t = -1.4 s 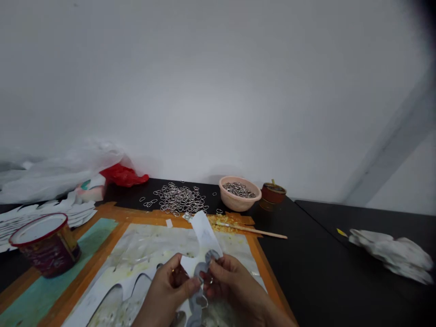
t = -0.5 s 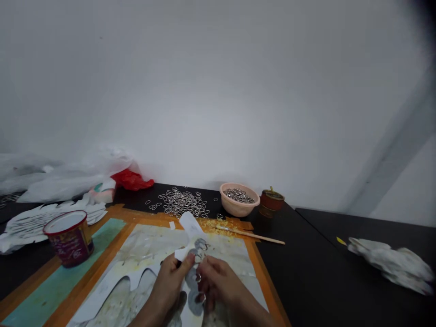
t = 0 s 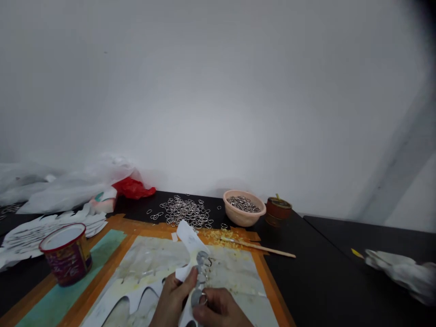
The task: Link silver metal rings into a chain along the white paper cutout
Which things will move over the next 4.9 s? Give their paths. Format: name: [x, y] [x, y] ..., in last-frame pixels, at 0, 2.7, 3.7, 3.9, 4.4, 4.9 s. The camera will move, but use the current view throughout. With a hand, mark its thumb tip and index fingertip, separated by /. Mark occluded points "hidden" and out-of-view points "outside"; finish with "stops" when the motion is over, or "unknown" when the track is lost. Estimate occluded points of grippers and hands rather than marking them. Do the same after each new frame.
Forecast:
white and grey cutout with attached rings: [198, 275] [235, 267] stops
white scalloped paper cutout: [129, 291] [129, 291] [137, 288] [140, 286] [131, 316] outside
left hand: [199, 265]/[198, 284] [206, 288]/[204, 284] outside/[103, 303] outside/[103, 297] outside/[134, 292] outside
right hand: [195, 309]/[198, 317] [239, 203]/[237, 204] [245, 210]/[246, 210] [246, 209]/[246, 210] [224, 198]/[226, 198] [169, 263]/[174, 259]

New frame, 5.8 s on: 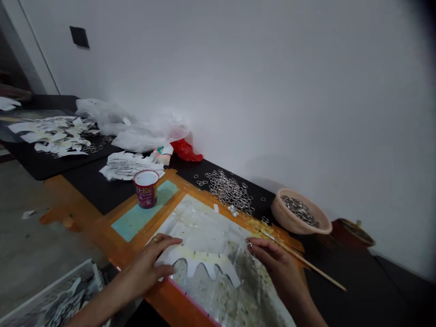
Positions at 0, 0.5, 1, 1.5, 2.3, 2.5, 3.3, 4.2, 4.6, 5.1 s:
silver metal ring: [249, 243] [185, 275] [187, 253] [177, 260] [182, 243] stops
silver metal ring: hidden hidden [162, 271] hidden hidden hidden hidden [182, 242] [188, 242] [195, 250]
left hand: [170, 267]/[182, 243] [192, 293]/[181, 291] [168, 269]/[175, 265] [179, 262]/[176, 276] [168, 264]/[179, 257] [167, 264]/[180, 254] [169, 259]/[182, 250] [168, 258]/[173, 227] [175, 260]/[179, 229] [182, 271]/[195, 258]
right hand: [250, 246]/[250, 244] [190, 282]/[191, 282] [187, 252]/[193, 251] [176, 273]/[175, 264] [182, 239]/[183, 241] [184, 239]/[184, 241] [186, 237]/[184, 240] [187, 237]/[182, 237] [190, 237]/[191, 241] [196, 244]/[196, 247]

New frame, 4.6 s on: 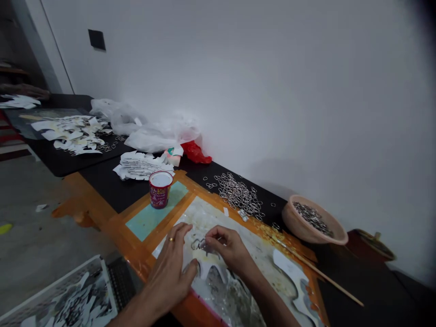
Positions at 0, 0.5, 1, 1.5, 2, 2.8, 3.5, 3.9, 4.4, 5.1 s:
silver metal ring: [202, 244] [207, 252] hidden hidden hidden hidden hidden hidden hidden hidden
left hand: [189, 262]/[193, 231] [197, 273]/[209, 261] [204, 270]/[210, 262] [209, 270]/[209, 265] [205, 278]/[213, 263] [219, 298]/[224, 266] [226, 307]/[225, 261] [230, 305]/[224, 261] [229, 299]/[222, 261] [233, 297]/[221, 262]
right hand: [204, 239]/[204, 244] [208, 247]/[208, 250] [208, 245]/[207, 247] [237, 214]/[236, 216] [229, 203]/[231, 202] [227, 253]/[217, 254] [224, 252]/[215, 255] [218, 251]/[216, 253] [233, 222]/[233, 226] [237, 207]/[238, 206]

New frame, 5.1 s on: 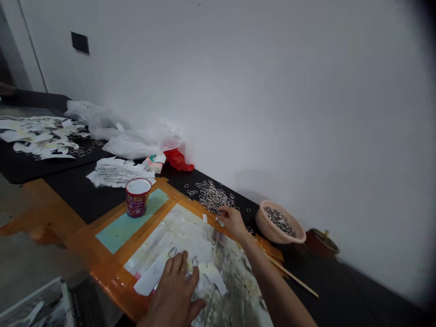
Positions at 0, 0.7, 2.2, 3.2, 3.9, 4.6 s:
silver metal ring: [219, 213] [225, 241] [207, 265] [203, 261] [207, 264] hidden
left hand: [206, 304]/[197, 270] [203, 303]/[197, 270] [205, 297]/[201, 271] [200, 291]/[203, 254] [198, 247]/[205, 236] [203, 243]/[200, 225]
right hand: [215, 213]/[216, 212] [229, 245]/[223, 248] [205, 260]/[204, 257] [208, 262]/[202, 267] [212, 258]/[205, 261] [199, 258]/[196, 262]

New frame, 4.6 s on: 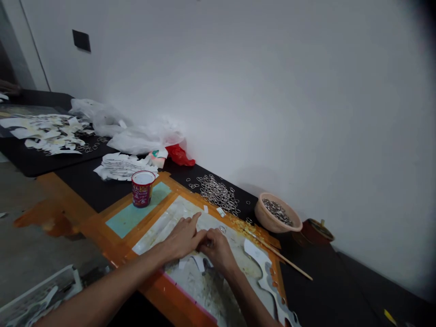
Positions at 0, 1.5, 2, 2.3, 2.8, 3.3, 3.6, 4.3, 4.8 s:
white scalloped paper cutout: [192, 257] [192, 257] [192, 257] [192, 257] [192, 257] [182, 245] stops
silver metal ring: hidden [186, 245] [176, 238] [178, 239] stops
left hand: [205, 229]/[202, 214] [131, 184]/[139, 176] [162, 255]/[171, 237] [167, 252]/[171, 235] [171, 244]/[172, 220] [175, 242]/[174, 223] [178, 242]/[173, 221] [176, 241]/[170, 219] [178, 240]/[167, 215]
right hand: [201, 244]/[198, 247] [213, 240]/[213, 247] [179, 237]/[177, 234] [180, 239]/[180, 235] [181, 237]/[182, 237] [181, 234]/[185, 236] [181, 234]/[185, 236] [181, 233]/[183, 230] [181, 234]/[183, 230]

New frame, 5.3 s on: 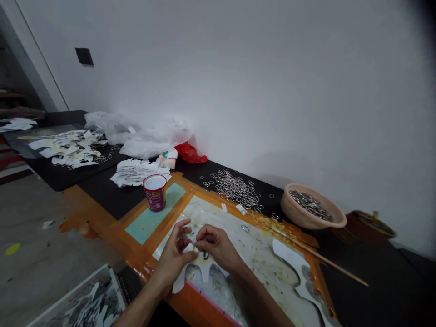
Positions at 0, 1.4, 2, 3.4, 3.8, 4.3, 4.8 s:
white scalloped paper cutout: [199, 260] [182, 268] [171, 266] [167, 262] [165, 262] [167, 256] [172, 253]
left hand: [197, 253]/[188, 221] [185, 257]/[197, 234] [188, 259]/[192, 255] [187, 260]/[188, 260] [187, 258]/[188, 261] stops
right hand: [194, 243]/[199, 242] [194, 252]/[190, 256] [196, 252]/[191, 259] [196, 257]/[189, 264] [195, 252]/[189, 256] [195, 260]/[190, 267] [200, 264]/[192, 269]

